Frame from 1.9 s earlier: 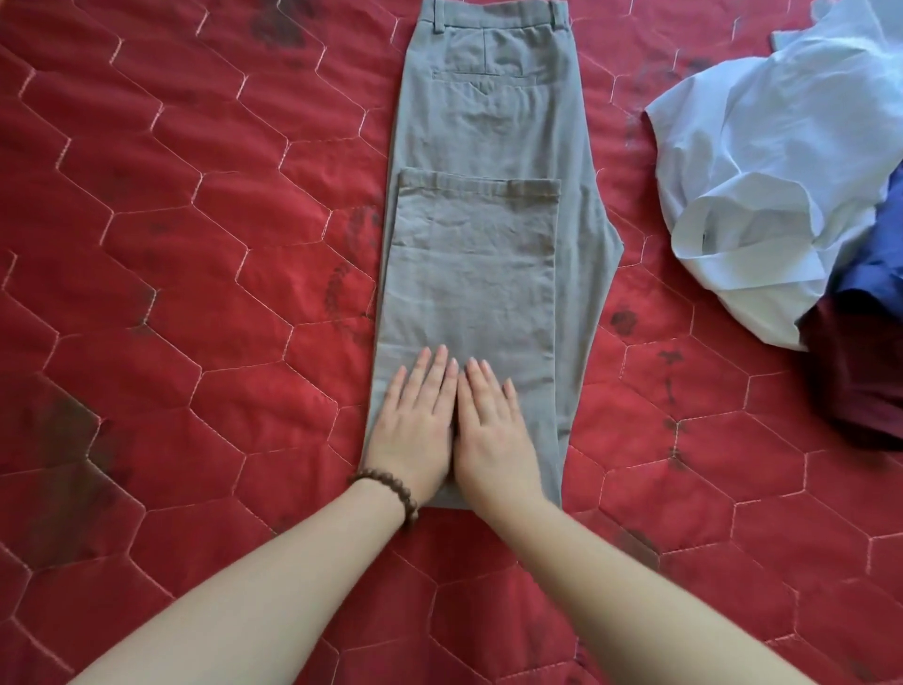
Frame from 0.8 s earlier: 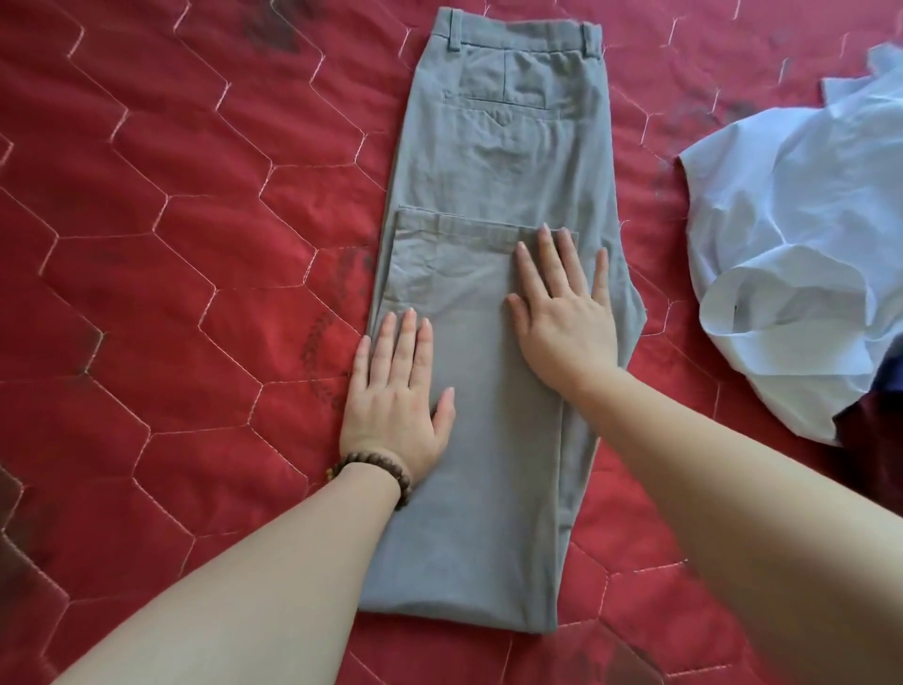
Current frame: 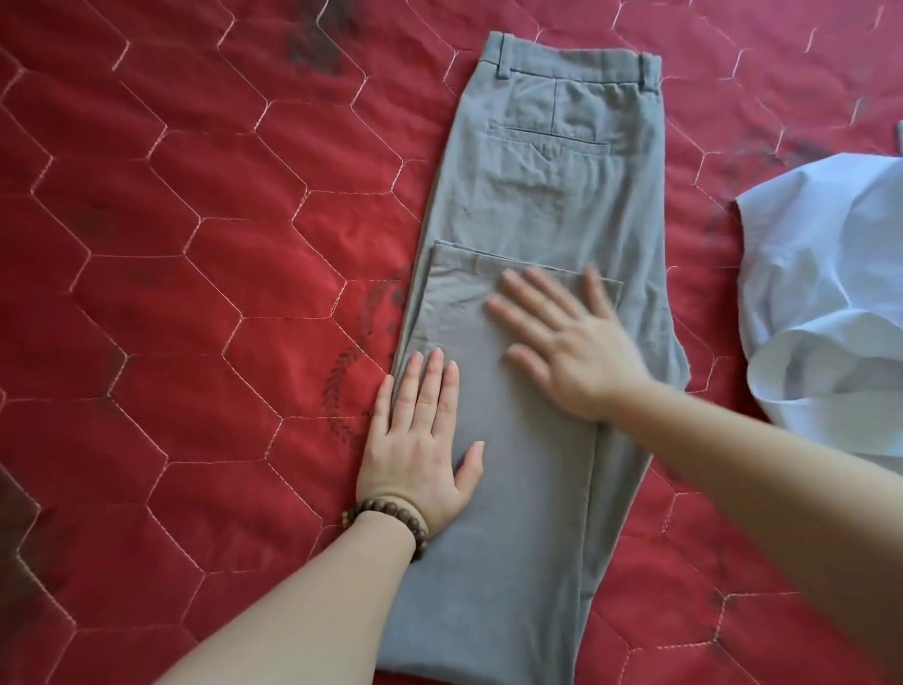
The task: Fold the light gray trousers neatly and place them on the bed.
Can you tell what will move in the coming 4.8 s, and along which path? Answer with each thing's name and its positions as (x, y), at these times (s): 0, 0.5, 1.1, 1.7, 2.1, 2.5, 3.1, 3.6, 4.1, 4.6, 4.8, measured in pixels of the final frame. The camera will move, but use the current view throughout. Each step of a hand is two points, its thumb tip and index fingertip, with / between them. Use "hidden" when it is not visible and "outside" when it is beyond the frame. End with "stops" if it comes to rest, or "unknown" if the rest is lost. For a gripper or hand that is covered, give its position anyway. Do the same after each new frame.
light gray trousers: (522, 360) (522, 360) (522, 360) (492, 548) (513, 381) (511, 377) (520, 349) (522, 343) stops
left hand: (473, 442)/(442, 368) (473, 440)/(442, 366) (377, 403)/(445, 389) (382, 600)/(422, 597) (415, 421)/(408, 432) (400, 338)/(412, 356) (394, 303)/(394, 317) (419, 325)/(399, 293) (480, 411)/(474, 339) (485, 413)/(475, 338) (484, 414)/(475, 331)
right hand: (511, 350)/(493, 300) (630, 382)/(630, 330) (641, 476)/(575, 429) (587, 641)/(518, 634) (584, 444)/(578, 459) (587, 409)/(591, 395) (612, 348)/(617, 363) (619, 347)/(658, 320) (554, 404)/(573, 337) (470, 313)/(439, 274) (547, 170)/(553, 131)

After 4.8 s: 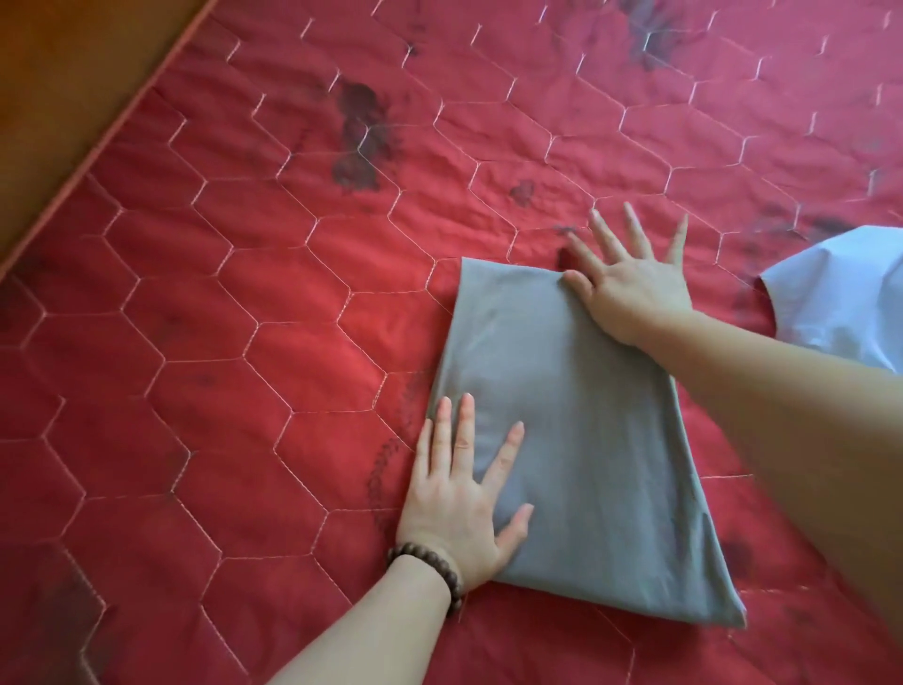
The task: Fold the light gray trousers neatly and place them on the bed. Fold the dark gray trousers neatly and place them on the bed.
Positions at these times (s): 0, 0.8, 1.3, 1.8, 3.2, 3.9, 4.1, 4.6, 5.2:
light gray trousers: (564, 438) (564, 438) (564, 438) (528, 454) (256, 488) (256, 488) (256, 488) (256, 488) hidden
left hand: (523, 503)/(510, 419) (520, 501)/(508, 418) (522, 498)/(513, 421) (465, 507)/(441, 452) outside/(187, 671) unknown
right hand: (569, 264)/(572, 226) (563, 369)/(541, 325) (624, 488)/(623, 430) (571, 526)/(581, 468) outside/(388, 658) unknown

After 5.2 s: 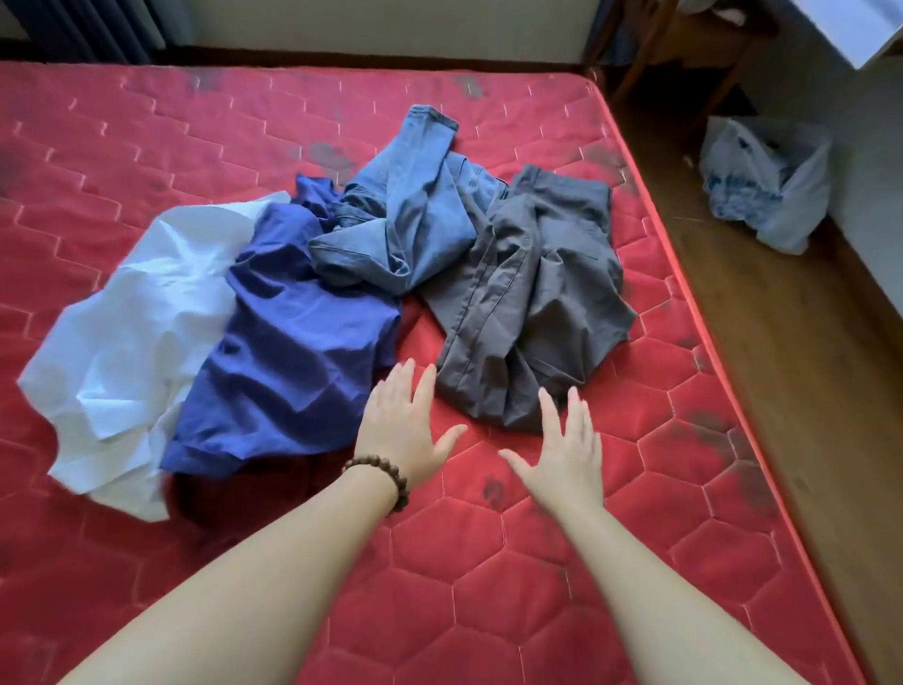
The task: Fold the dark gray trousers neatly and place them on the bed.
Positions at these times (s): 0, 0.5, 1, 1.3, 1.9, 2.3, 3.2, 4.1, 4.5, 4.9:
dark gray trousers: (533, 297) (528, 309) (503, 477) (482, 582) (477, 607) (484, 566) hidden hidden hidden hidden
left hand: (461, 422)/(427, 359) (457, 419)/(465, 397) outside/(413, 657) outside (500, 485)/(463, 419) (493, 485)/(486, 432) unknown
right hand: (502, 448)/(548, 387) (517, 420)/(505, 397) (474, 677)/(461, 627) outside (505, 473)/(528, 438) (480, 394)/(514, 382) unknown

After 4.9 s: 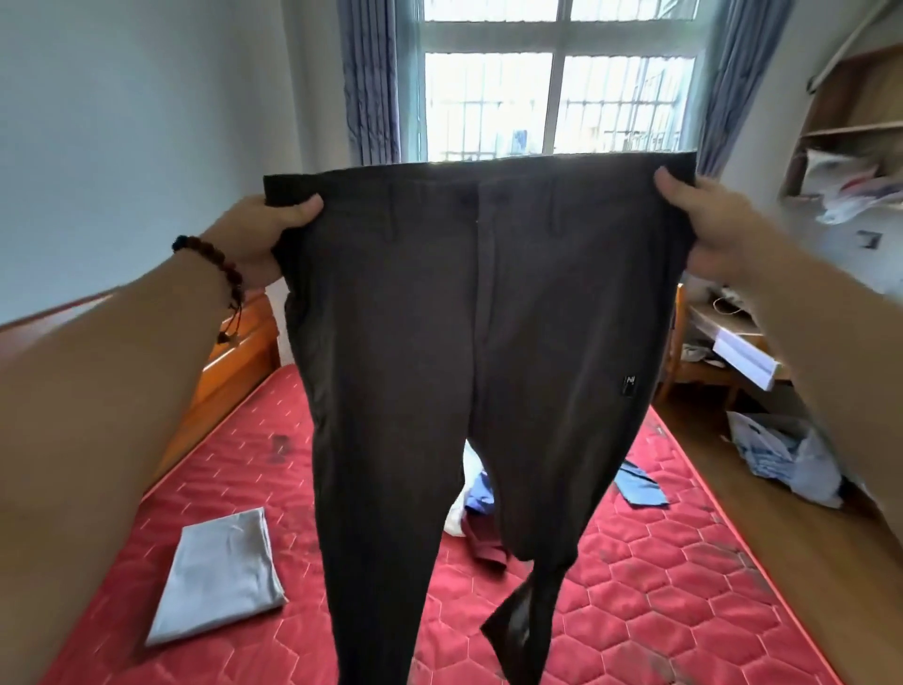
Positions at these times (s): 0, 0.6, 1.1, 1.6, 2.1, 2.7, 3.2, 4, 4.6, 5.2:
dark gray trousers: (473, 388) (474, 431) (438, 384) (413, 379) (403, 389) (288, 460) (385, 588) (389, 679) (399, 653) (365, 589)
left hand: (328, 206)/(333, 207) (476, 189)/(478, 223) (408, 156)/(409, 149) (352, 178)/(333, 172) (385, 178)/(381, 172) (247, 228)/(248, 220) (287, 416)/(304, 405) (347, 484)/(353, 485) (279, 531)/(286, 512) (273, 433)/(265, 433)
right hand: (641, 182)/(630, 191) (488, 179)/(462, 220) (507, 199)/(508, 208) (494, 181)/(481, 164) (449, 174)/(490, 45) (310, 195)/(322, 186) (329, 265)/(315, 229) (547, 499)/(549, 448) (470, 524)/(453, 478) (396, 423)/(408, 426)

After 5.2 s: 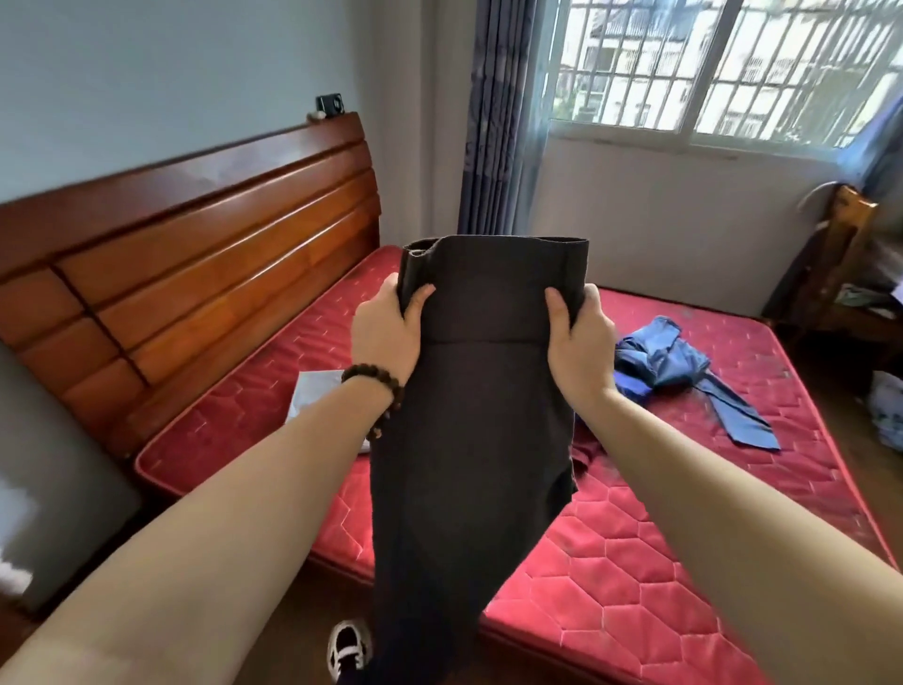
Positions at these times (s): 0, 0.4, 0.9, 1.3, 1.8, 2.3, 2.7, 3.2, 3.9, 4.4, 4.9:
dark gray trousers: (473, 452) (457, 398) (461, 417) (455, 457) (455, 466) stops
left hand: (422, 278)/(410, 279) (421, 260)/(405, 270) (435, 301)/(423, 305) (434, 345)/(419, 345) (430, 360)/(421, 364) (447, 360)/(446, 349) (442, 376)/(439, 361) (440, 412)/(438, 396) (431, 459)/(429, 443) (416, 511)/(414, 490) (401, 579)/(397, 545)
right hand: (553, 289)/(559, 297) (489, 264)/(507, 270) (478, 303)/(492, 308) (470, 346)/(482, 354) (474, 363)/(480, 368) (457, 362)/(459, 351) (466, 378)/(474, 366) (449, 415)/(458, 402) (439, 453)/(447, 437) (423, 502)/(430, 485) (414, 577)/(427, 551)

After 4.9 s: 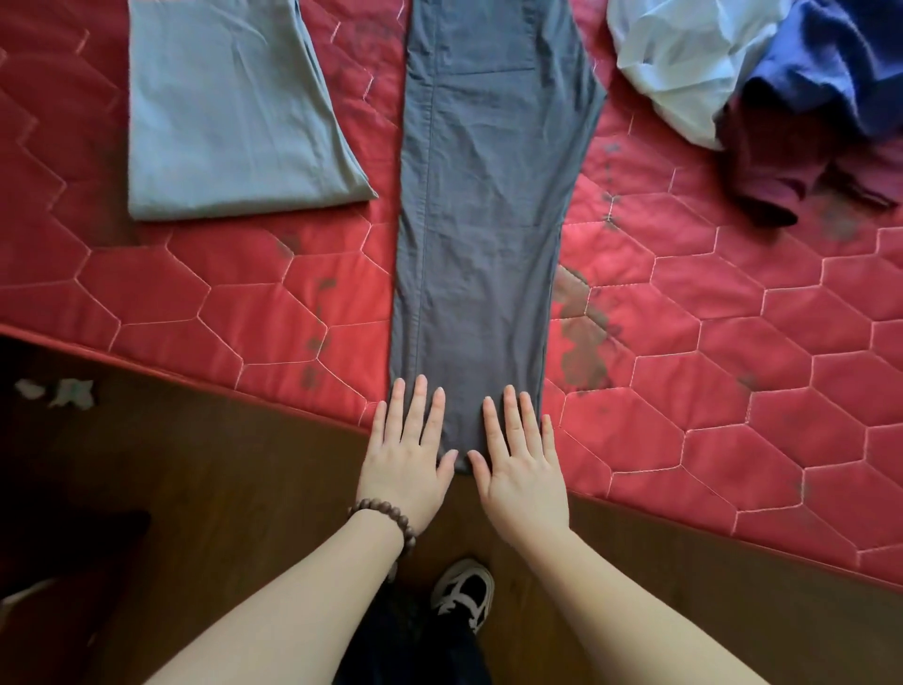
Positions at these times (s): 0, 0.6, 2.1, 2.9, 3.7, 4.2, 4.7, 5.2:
dark gray trousers: (480, 205) (484, 219) (481, 224) (487, 199) (486, 174) (487, 122) stops
left hand: (450, 450)/(433, 391) (401, 427)/(394, 430) (386, 394)/(432, 390) (428, 153)/(419, 157) (420, 123)/(421, 126) (436, 212)/(430, 231) (412, 224)/(402, 216) (472, 253)/(457, 218)
right hand: (474, 449)/(493, 399) (533, 445)/(534, 457) (578, 422)/(559, 416) (517, 157)/(523, 166) (529, 107)/(538, 126) (537, 214)/(542, 215) (552, 233)/(561, 228) (500, 244)/(507, 207)

